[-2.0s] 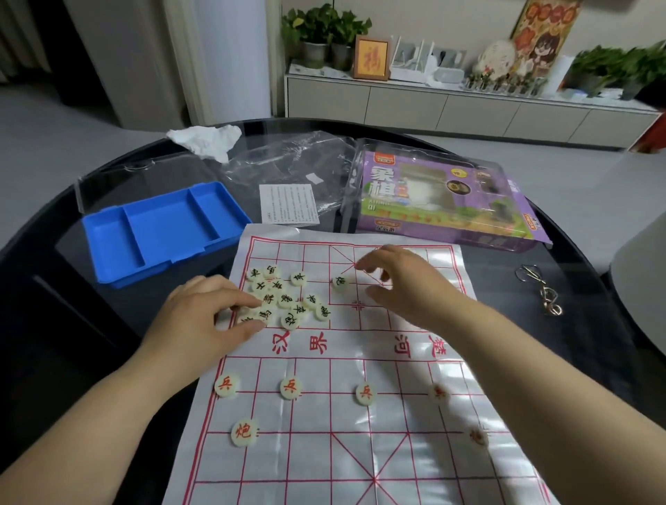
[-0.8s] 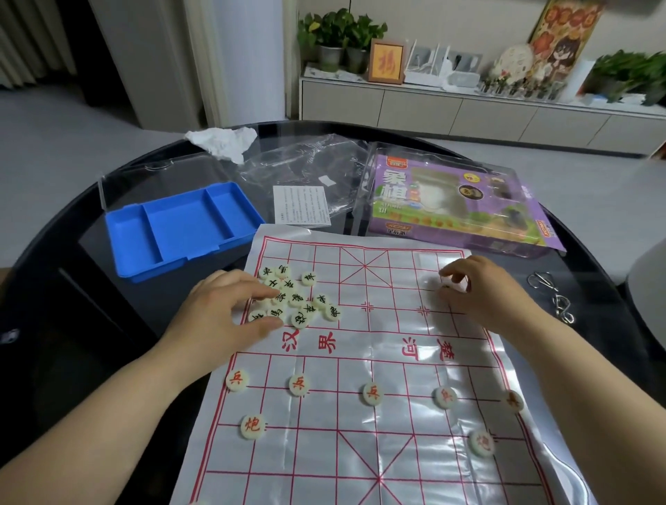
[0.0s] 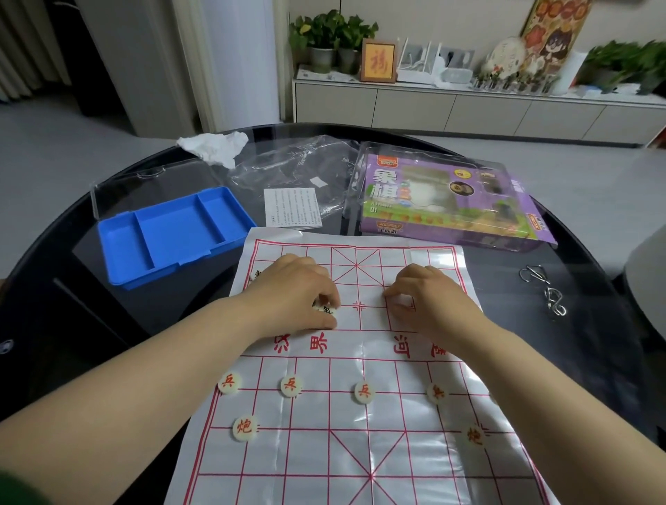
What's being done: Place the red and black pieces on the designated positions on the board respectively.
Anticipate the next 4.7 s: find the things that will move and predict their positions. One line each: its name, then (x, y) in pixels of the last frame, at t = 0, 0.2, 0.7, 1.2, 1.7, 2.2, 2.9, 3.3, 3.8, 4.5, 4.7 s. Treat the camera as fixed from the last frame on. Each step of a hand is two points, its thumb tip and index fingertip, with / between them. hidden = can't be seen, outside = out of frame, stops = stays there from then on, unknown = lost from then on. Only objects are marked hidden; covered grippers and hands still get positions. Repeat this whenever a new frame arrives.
round chess piece, black elephant: (325, 309) (328, 310) (365, 265) (379, 264) (374, 250) (378, 262) stops
round chess piece, black chariot: (311, 302) (311, 302) (311, 302) (311, 302) (311, 302) (311, 302) (311, 302) (313, 299) (263, 253) (252, 257) (253, 261)
left hand: (347, 314)/(351, 296) (347, 312)/(359, 287) (371, 269)/(398, 244) (393, 274)/(377, 253) (374, 251)/(380, 236) (364, 245)/(367, 224) (269, 316)/(275, 286) (275, 313)/(267, 262) (276, 341)/(264, 275) (272, 333)/(259, 273) (265, 330)/(254, 282)
right hand: (383, 289)/(370, 277) (384, 294)/(370, 278) (471, 295)/(466, 267) (471, 297)/(477, 265) (466, 299)/(473, 272) (467, 301)/(473, 276) (317, 302)/(303, 277) (310, 297)/(301, 281) (264, 252)/(252, 239) (245, 258)/(247, 251) (249, 257)/(251, 240)

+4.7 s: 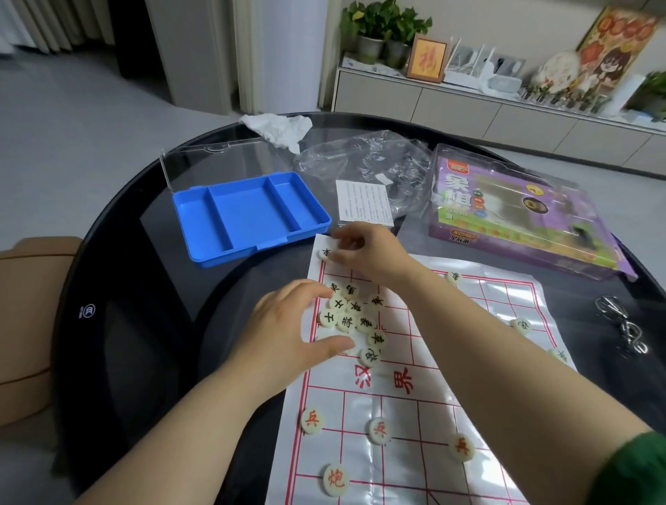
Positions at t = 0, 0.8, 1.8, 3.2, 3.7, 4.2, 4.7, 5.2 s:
round chess piece, black chariot: (334, 287) (335, 291) (432, 342) (528, 288) stops
round chess piece, black soldier: (377, 301) (377, 301) (377, 301) (377, 301) (381, 301) (536, 350) (526, 348) (507, 349)
round chess piece, black soldier: (333, 340) (333, 340) (333, 340) (333, 340) (333, 340) (333, 340) (333, 340) (352, 337)
left hand: (353, 330)/(340, 279) (347, 291)/(351, 272) (379, 331)/(370, 282) (332, 345)/(336, 299) (326, 340)/(333, 300) (327, 344)/(340, 304) (334, 346)/(342, 301) (382, 340)/(392, 295)
right hand: (326, 250)/(325, 233) (379, 289)/(367, 280) (427, 336)/(416, 315) (399, 303)/(389, 279) (379, 293)/(365, 284) (517, 346)/(504, 317) (512, 341)/(495, 316) (505, 345)/(490, 328)

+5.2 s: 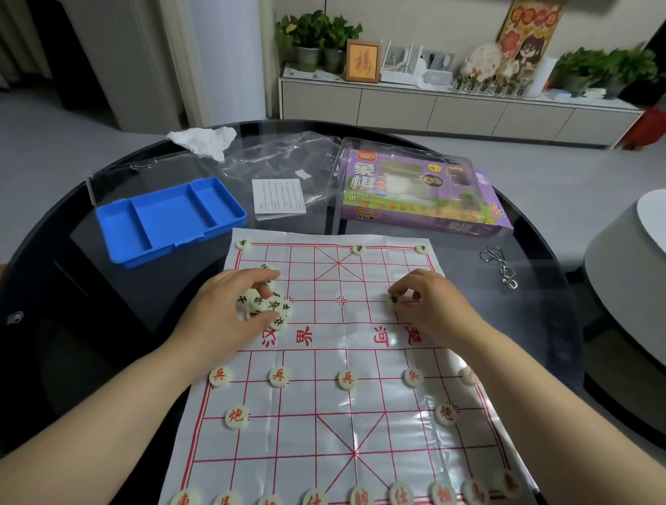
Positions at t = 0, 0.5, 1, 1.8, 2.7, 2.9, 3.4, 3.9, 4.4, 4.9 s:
round chess piece, black soldier: (243, 301) (312, 305) (327, 302) hidden (339, 303) stops
round chess piece, black cannon: (278, 322) (278, 322) (278, 322) (278, 322) (349, 286) (387, 267) (406, 260) (297, 275) (283, 286) (254, 282)
round chess piece, black advisor: (249, 286) (249, 286) (249, 286) (249, 286) (249, 286) (249, 286) (249, 286) (249, 286) (249, 286) (223, 288)
left hand: (278, 303)/(283, 265) (316, 297)/(327, 259) (280, 294)/(292, 254) (261, 308)/(272, 281) (260, 309)/(262, 275) (260, 309)/(261, 273) (259, 309)/(259, 274) (259, 307)/(259, 274) (256, 295)/(251, 264) (253, 290)/(238, 247)
right hand: (394, 296)/(384, 285) (369, 295)/(358, 275) (328, 301)/(307, 279) (280, 317)/(262, 297) (341, 286)/(335, 274) (384, 267)/(377, 256) (403, 261)/(395, 252) (298, 273)/(284, 260) (279, 285)/(266, 274) (255, 282)/(241, 259)

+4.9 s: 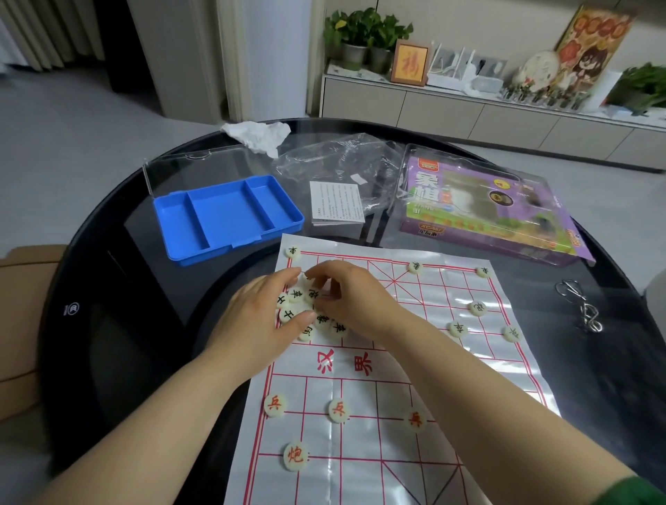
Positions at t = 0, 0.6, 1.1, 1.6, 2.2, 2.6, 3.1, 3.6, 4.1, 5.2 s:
round chess piece, black horse: (319, 279) (319, 279) (326, 270) (320, 253) stops
round chess piece, black advisor: (282, 299) (281, 299) (281, 295) (258, 300) (254, 300) (252, 299) (260, 305) (261, 304) (261, 302) (302, 284)
round chess piece, black soldier: (297, 294) (297, 292) (293, 293) (275, 295) (275, 295) (278, 292) (387, 315) (353, 319) (342, 320) hidden
left hand: (315, 305)/(301, 256) (302, 293)/(297, 253) (304, 282)/(301, 243) (275, 294)/(276, 256) (263, 299)/(261, 289) (259, 298)/(255, 290) (264, 308)/(260, 298) (267, 304)/(262, 293) (266, 302)/(261, 291) (304, 290)/(291, 289)
right hand: (315, 295)/(300, 268) (325, 272)/(301, 258) (322, 272)/(309, 260) (329, 254)/(305, 237) (286, 291)/(267, 272) (276, 287)/(265, 273) (374, 315)/(374, 298) (338, 315)/(341, 294) (329, 317)/(337, 300) (287, 280)/(299, 268)

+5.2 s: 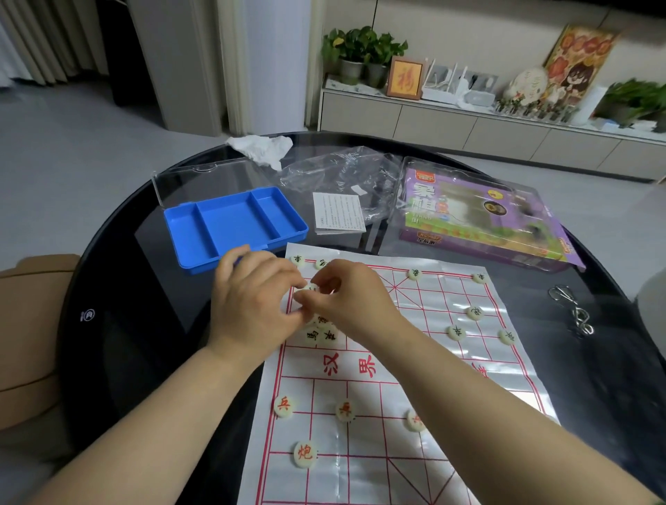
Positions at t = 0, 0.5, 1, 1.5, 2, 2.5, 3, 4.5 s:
round chess piece, black advisor: (309, 289) (363, 292) (369, 293) (376, 267) (372, 268) stops
left hand: (312, 295)/(298, 295) (309, 290)/(294, 269) (292, 281)/(299, 262) (292, 282)/(297, 263) (291, 283)/(297, 266) (291, 283)/(297, 269) (290, 282)/(297, 270) (282, 280)/(290, 274)
right hand: (294, 286)/(305, 275) (360, 282)/(353, 278) (362, 290)/(360, 281) (376, 266)/(366, 251) (374, 268)/(362, 251) (417, 266)/(406, 254) (360, 302)/(349, 299) (411, 272)/(405, 255)

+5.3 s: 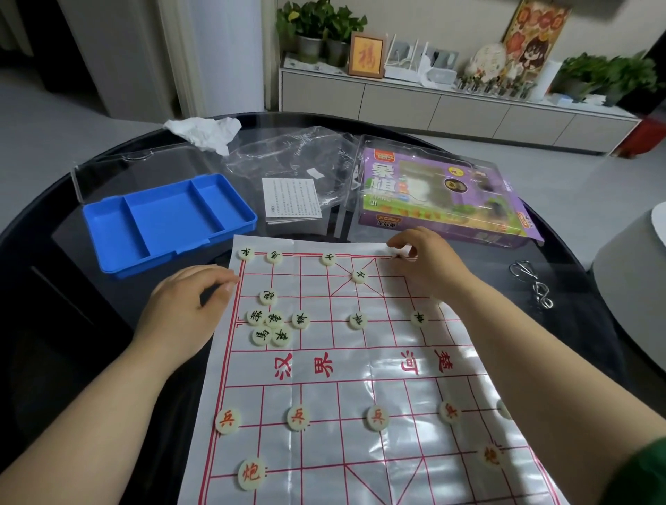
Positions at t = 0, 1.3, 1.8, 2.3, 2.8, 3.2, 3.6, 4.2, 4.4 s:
round chess piece, black advisor: (359, 276) (377, 256) stops
round chess piece, black general: (256, 317) (256, 317) (256, 317) (253, 311) (342, 283) (351, 289) (354, 282) (357, 251) (356, 255)
left hand: (228, 279)/(236, 270) (230, 276)/(236, 266) (257, 310)/(265, 277) (252, 304)/(259, 268) (344, 270)/(353, 232) (281, 261)/(300, 241) (245, 281)/(259, 263) (250, 283)/(261, 265) (251, 285)/(261, 264)
right hand: (393, 255)/(385, 241) (376, 255)/(367, 234) (304, 313)/(290, 288) (279, 313)/(275, 287) (382, 269)/(375, 258) (362, 283)/(335, 273) (342, 285)/(342, 268) (351, 250)/(350, 239) (348, 255)/(349, 243)

